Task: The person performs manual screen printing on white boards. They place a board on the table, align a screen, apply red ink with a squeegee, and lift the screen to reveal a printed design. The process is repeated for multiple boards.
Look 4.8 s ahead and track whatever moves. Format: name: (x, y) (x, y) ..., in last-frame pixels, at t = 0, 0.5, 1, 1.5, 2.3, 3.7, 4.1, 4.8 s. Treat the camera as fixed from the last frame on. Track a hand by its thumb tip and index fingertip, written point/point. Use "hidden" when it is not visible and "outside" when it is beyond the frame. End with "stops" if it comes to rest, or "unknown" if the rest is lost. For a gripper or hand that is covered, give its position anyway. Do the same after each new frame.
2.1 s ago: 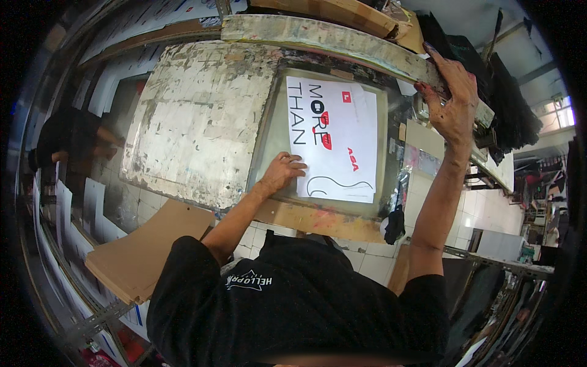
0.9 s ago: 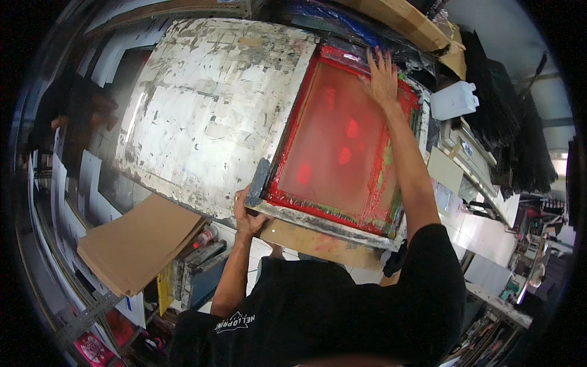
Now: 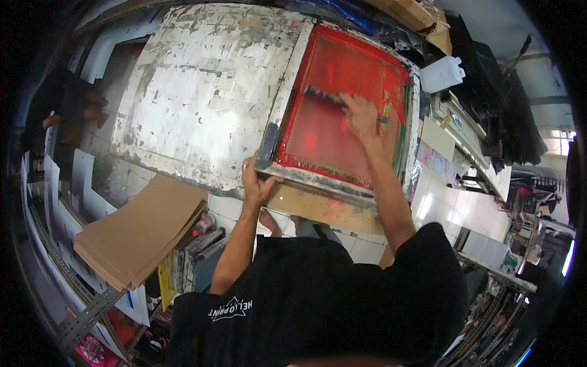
screen printing frame with red ink: (347, 108) (344, 109) (340, 109) (338, 112) (373, 84) (386, 52) (389, 45) (394, 39)
dark squeegee: (345, 105) (326, 156) (344, 98) (355, 41) (381, 48) hidden hidden hidden
white paper printed MORE THAN: (353, 163) (353, 163) (353, 163) (353, 163) (353, 163) (210, 207) (220, 199) (236, 187)
left hand: (284, 179)/(259, 151) (282, 175)/(262, 148) (277, 176)/(263, 152) (279, 179)/(259, 155) (281, 115)/(250, 92) (209, 244)/(207, 240) (198, 211)/(182, 213) (128, 250)/(117, 257)
right hand: (346, 110)/(342, 96) (329, 164)/(325, 134) (342, 108)/(343, 81) (353, 47)/(353, 25) (417, 155)/(434, 118) (472, 99)/(478, 68) (475, 98)/(484, 68) (480, 93)/(489, 66)

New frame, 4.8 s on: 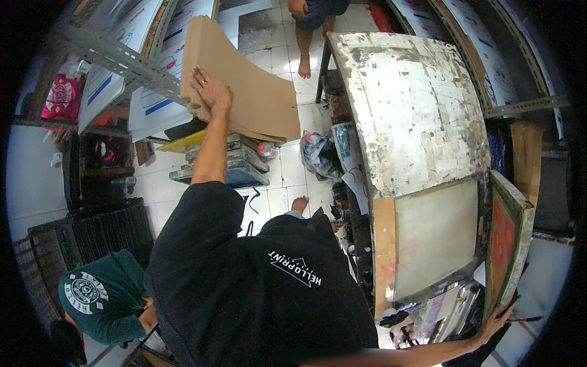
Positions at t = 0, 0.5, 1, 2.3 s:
screen printing frame with red ink: (506, 240) (506, 241) (506, 240) (522, 265)
white board with blue cartoon and brown back: (240, 87) (258, 91) (278, 52) (403, 165)
left hand: (224, 86)/(208, 76) (242, 75)/(229, 62) (245, 56)/(230, 15) (432, 209)/(448, 183)
right hand: (502, 305)/(516, 299) (500, 306)/(515, 300) (507, 301)/(522, 295) (522, 296)/(542, 291)

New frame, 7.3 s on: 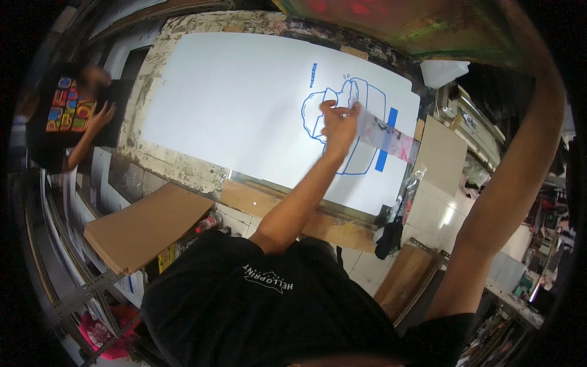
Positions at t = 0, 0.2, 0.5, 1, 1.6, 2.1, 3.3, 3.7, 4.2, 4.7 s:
screen printing frame with red ink: hidden (390, 13) (377, 11) (315, 104) (325, 113) (322, 109) (326, 108) (327, 106) (320, 116) (317, 117)
dark squeegee: hidden hidden hidden (320, 29) (332, 29) (386, 55) (273, 164) (287, 166) (324, 77) (343, 35)
ink-stained transparent film strip: (387, 138) (421, 122) (456, 173) (443, 172) stops
left hand: (357, 104)/(334, 101) (431, 131)/(431, 110) (429, 172)/(440, 156) (244, 169)/(225, 143) (248, 182)/(233, 166) (253, 183)/(236, 165) (261, 178)/(240, 154) (260, 177)/(244, 159) (254, 183)/(240, 164) (251, 184)/(236, 165)

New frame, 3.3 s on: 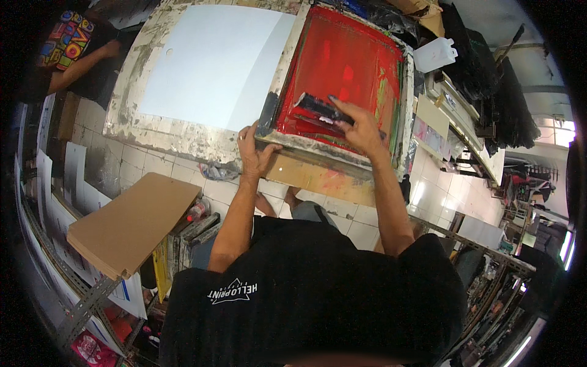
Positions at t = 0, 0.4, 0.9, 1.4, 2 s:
screen printing frame with red ink: (345, 81) (344, 80) (337, 88) (334, 89) (345, 81)
dark squeegee: (336, 117) (329, 125) (345, 54) (354, 22) (349, 80)
right hand: (336, 126)/(330, 102) (327, 144)/(321, 111) (341, 66)/(343, 41) (352, 23)/(350, 8) (343, 87)/(338, 67)

